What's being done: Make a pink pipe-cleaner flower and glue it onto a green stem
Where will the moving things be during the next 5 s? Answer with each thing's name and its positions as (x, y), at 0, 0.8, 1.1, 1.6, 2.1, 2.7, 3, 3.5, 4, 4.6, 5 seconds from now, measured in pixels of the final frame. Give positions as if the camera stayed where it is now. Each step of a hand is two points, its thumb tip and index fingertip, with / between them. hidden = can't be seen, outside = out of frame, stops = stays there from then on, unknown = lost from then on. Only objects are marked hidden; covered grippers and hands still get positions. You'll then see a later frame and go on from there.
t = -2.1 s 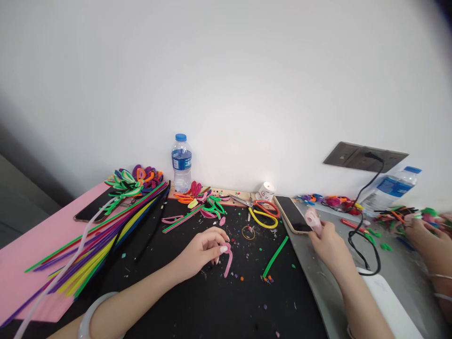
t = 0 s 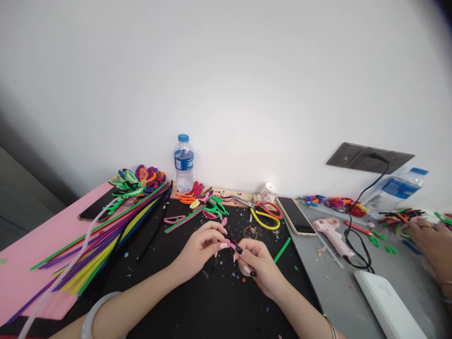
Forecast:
pink pipe-cleaner piece: (231, 245) (233, 250) (233, 252) (233, 253) (232, 256) (232, 257) (232, 258) (232, 259) (232, 249) stops
left hand: (227, 243)/(225, 251) (227, 247)/(229, 254) (227, 249)/(228, 256) (227, 251)/(229, 258) (228, 254)/(230, 260) (229, 255)/(230, 263) (228, 256)/(229, 264) (228, 256)/(230, 264) (226, 249)/(228, 252) stops
right hand: (239, 247)/(237, 259) (241, 251)/(241, 264) (242, 251)/(241, 264) (240, 252)/(240, 266) (240, 254)/(241, 267) (238, 255)/(239, 268) (237, 255)/(239, 269) (236, 255)/(238, 270) (241, 245)/(242, 261) stops

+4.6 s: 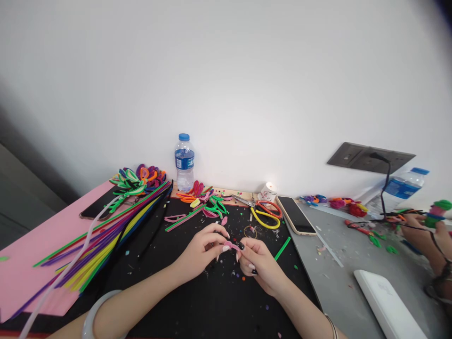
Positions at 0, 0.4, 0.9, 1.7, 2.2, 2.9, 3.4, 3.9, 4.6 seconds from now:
right hand: (241, 243)/(241, 258) (240, 244)/(239, 260) (235, 250)/(239, 260) stops

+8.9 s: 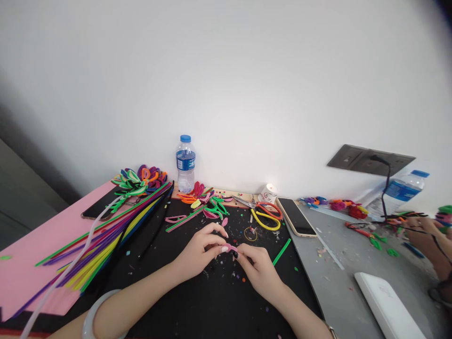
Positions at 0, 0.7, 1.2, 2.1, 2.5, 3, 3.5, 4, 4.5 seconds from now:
left hand: (226, 246)/(229, 252) (227, 246)/(229, 252) (228, 246)/(229, 253) (227, 246)/(229, 253) (227, 248)/(229, 254) (227, 242)/(230, 247) (227, 239)/(230, 241) (229, 244)/(230, 244) (229, 247)/(230, 247)
right hand: (237, 253)/(240, 267) (237, 252)/(241, 266) (237, 253)/(239, 268) (237, 253)/(239, 268) (236, 253)/(239, 269) (240, 248)/(238, 259) (245, 245)/(233, 242) (247, 247)/(234, 241) (235, 249)/(235, 259)

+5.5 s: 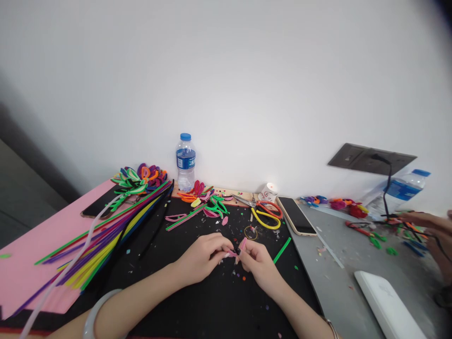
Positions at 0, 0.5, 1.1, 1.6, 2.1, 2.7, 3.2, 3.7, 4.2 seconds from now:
left hand: (225, 252)/(233, 254) (228, 255)/(235, 258) (231, 253)/(235, 258) (232, 252)/(232, 255) (230, 248)/(230, 246) (230, 250)/(230, 246) (231, 251)/(232, 249) stops
right hand: (237, 250)/(241, 262) (239, 248)/(241, 257) (237, 248)/(241, 259) (238, 247)/(242, 252) (241, 242)/(243, 242) (239, 244)/(242, 250) (238, 246)/(240, 252) (239, 251)/(233, 257) (236, 253)/(231, 254)

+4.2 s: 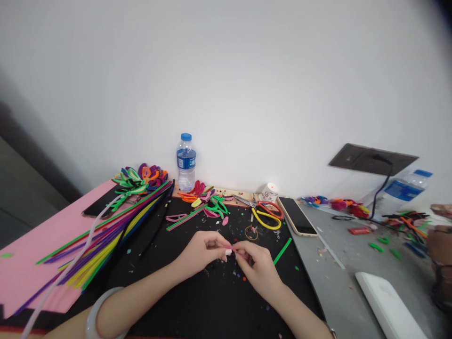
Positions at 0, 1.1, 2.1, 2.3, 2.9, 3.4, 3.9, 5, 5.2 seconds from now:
pink pipe-cleaner piece: (231, 249) (232, 250) (232, 254) (233, 253) (232, 253) (234, 244) (233, 243) (236, 233) (238, 230)
left hand: (232, 252)/(231, 251) (229, 252)/(232, 253) (228, 254)/(231, 259) (228, 252)/(231, 256) (230, 253)/(231, 259) (228, 248)/(228, 251) (229, 248)/(227, 251) (227, 244)/(227, 248) (224, 240)/(227, 243)
right hand: (236, 254)/(232, 254) (236, 250)/(237, 258) (235, 250)/(234, 262) (236, 246)/(235, 259) (236, 248)/(236, 259) (243, 239)/(244, 257) (245, 239)/(248, 255) (250, 236)/(249, 250) (251, 234)/(251, 247)

